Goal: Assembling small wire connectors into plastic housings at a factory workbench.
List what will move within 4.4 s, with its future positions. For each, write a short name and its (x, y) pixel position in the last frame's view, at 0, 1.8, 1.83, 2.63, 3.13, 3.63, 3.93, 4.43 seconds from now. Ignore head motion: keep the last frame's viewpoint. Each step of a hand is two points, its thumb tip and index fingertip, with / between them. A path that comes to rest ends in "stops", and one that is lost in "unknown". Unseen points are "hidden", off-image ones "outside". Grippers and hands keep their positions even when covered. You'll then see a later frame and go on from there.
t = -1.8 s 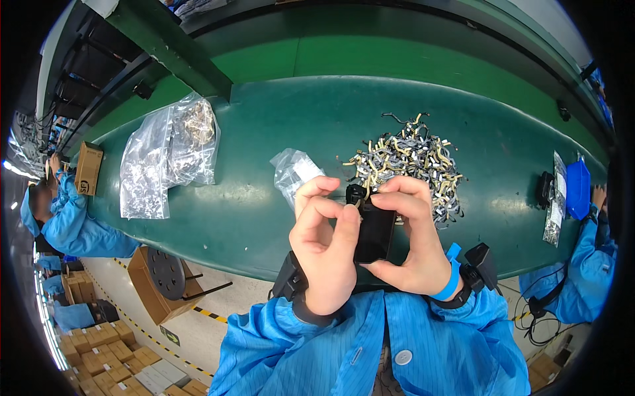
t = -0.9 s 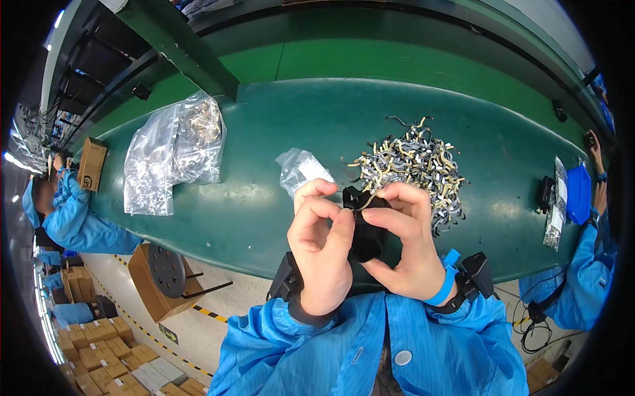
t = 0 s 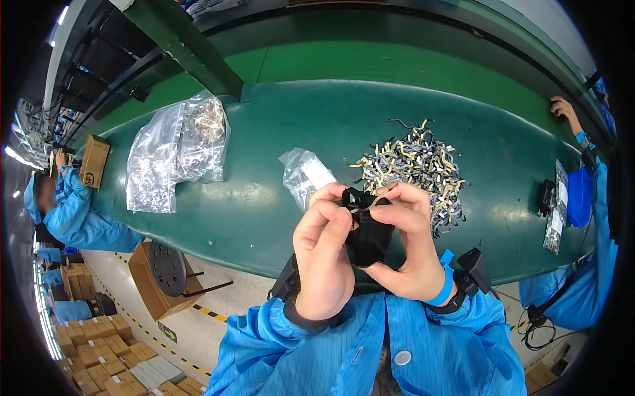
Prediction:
thin flex wire connector: (369, 205) (377, 218) (376, 218) (371, 221) (370, 224) (375, 229) stops
left hand: (341, 214)/(348, 226) (375, 262)/(354, 207) (373, 263)/(355, 207) (388, 262)/(359, 226) (375, 245)/(360, 228) (372, 237)/(368, 235) (366, 229)/(366, 237) (366, 234)/(358, 237)
right hand: (364, 262)/(371, 208) (406, 214)/(401, 206) (406, 216)/(402, 208) (385, 253)/(387, 215) (384, 253)/(386, 222) (387, 251)/(390, 221) (383, 253)/(389, 228) (378, 258)/(383, 237)

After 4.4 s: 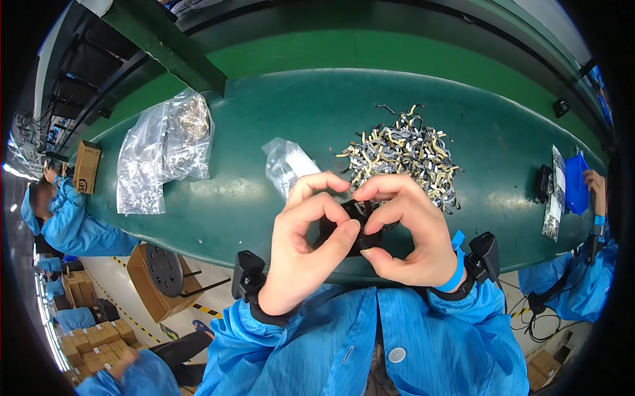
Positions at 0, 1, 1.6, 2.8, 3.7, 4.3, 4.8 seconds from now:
black plastic housing: (357, 228) (355, 226) (356, 226) (365, 236) (379, 147) (270, 44) (260, 44)
left hand: (354, 226)/(345, 230) (349, 230)/(345, 223) (334, 233)/(349, 227) (348, 250)/(346, 241) (339, 164)/(339, 152) (253, 41)/(251, 44) (249, 44)/(243, 39)
right hand: (368, 251)/(372, 229) (369, 251)/(377, 229) (369, 250)/(373, 217) (380, 235)/(385, 227) (406, 149)/(405, 110) (523, 96)/(539, 98) (546, 178)/(563, 159)

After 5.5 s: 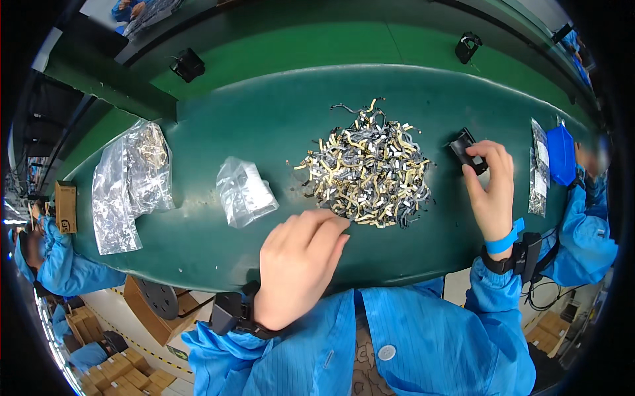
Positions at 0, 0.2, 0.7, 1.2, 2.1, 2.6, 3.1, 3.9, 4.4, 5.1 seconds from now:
small clear plastic bag with white label: (245, 192) (245, 192) (252, 184) (245, 187) (261, 184) (233, 173) (228, 197) stops
thin flex wire connector: hidden hidden hidden hidden hidden hidden (387, 162) (329, 234) stops
left hand: (336, 239)/(338, 226) (305, 237)/(303, 229) (239, 215)/(236, 191) (232, 189)/(230, 184) (256, 218)/(254, 205) (235, 208)/(226, 174) (268, 237)/(266, 228) (318, 238)/(314, 227) (311, 236)/(314, 234) (309, 248)/(307, 239)
right hand: (471, 170)/(473, 158) (412, 192)/(421, 188) (383, 186)/(389, 187) (382, 187)/(389, 184) (391, 183)/(397, 181) (362, 204)/(362, 201) (375, 172)/(378, 165) (346, 235)/(353, 215) (327, 250)/(335, 240) (325, 250)/(327, 240)

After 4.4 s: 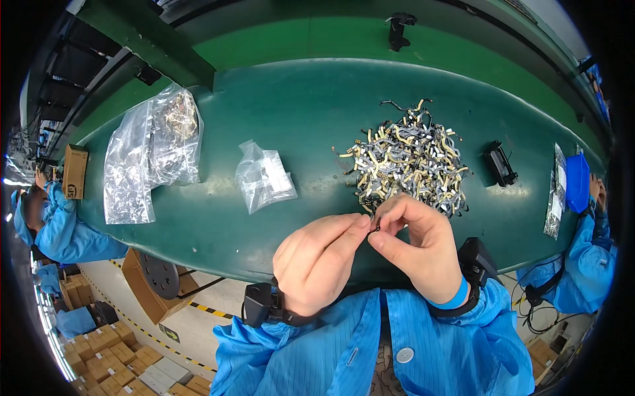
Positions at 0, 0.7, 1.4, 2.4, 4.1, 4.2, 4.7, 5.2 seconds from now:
small clear plastic bag with white label: (265, 177) (265, 177) (268, 165) (298, 178) (280, 191) (279, 191) (261, 180) (271, 177)
thin flex wire connector: (375, 227) (375, 226) (373, 204) hidden hidden hidden hidden hidden
left hand: (352, 227)/(361, 223) (348, 239)/(351, 228) (261, 201)/(261, 197) (279, 183)/(277, 172) (262, 217)/(272, 202) (262, 216)/(271, 202) (262, 224)/(266, 199) (280, 204)/(245, 141)
right hand: (369, 242)/(379, 232) (365, 242)/(370, 232) (360, 230)/(363, 222) (444, 169)/(450, 163) (329, 208)/(319, 199) (329, 210)/(318, 201) (303, 196)/(298, 191) (306, 185)/(279, 175)

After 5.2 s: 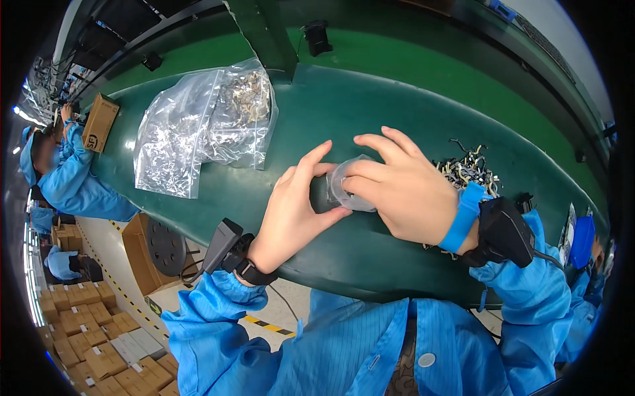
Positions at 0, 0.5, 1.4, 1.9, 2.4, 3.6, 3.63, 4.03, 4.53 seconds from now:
small clear plastic bag with white label: (352, 184) (354, 182) (344, 171) (363, 171) (383, 176) (363, 182) (363, 183) (367, 178) (359, 177)
left hand: (342, 210)/(328, 142) (337, 200)/(335, 172) (318, 198)/(335, 181) (324, 203)/(345, 183) (345, 195)/(361, 151) (374, 222)/(365, 132) (372, 226)/(364, 134) (359, 230)/(362, 144) (352, 217)/(347, 140)
right hand: (378, 198)/(358, 184) (383, 212)/(353, 188) (390, 196)/(360, 191) (460, 186)/(430, 173) (522, 223)/(513, 207) (386, 172)/(370, 148) (385, 170)/(368, 145) (400, 159)/(390, 117) (516, 231)/(515, 204)

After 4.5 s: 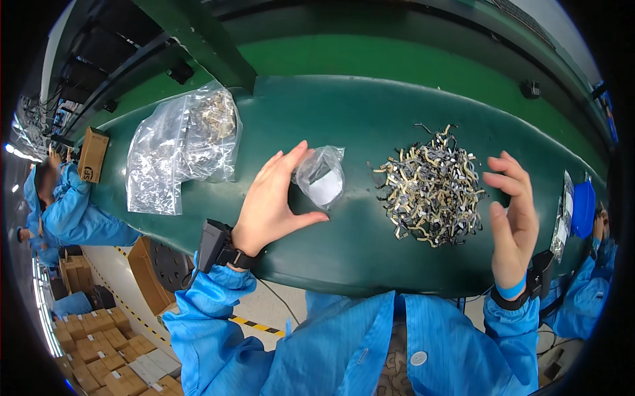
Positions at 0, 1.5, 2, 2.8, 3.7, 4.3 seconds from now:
thin flex wire connector: hidden (439, 233) (438, 234) (444, 237) (477, 214) (483, 244)
left hand: (323, 215)/(303, 142) (404, 243)/(409, 213) (423, 237)/(431, 222) (420, 245)/(424, 240) (434, 231)/(436, 204) (441, 262)/(449, 227)
right hand: (493, 210)/(486, 181) (451, 229)/(452, 225) (452, 240)/(453, 233) (443, 244)/(450, 226) (486, 209)/(476, 207) (492, 223)/(482, 228)

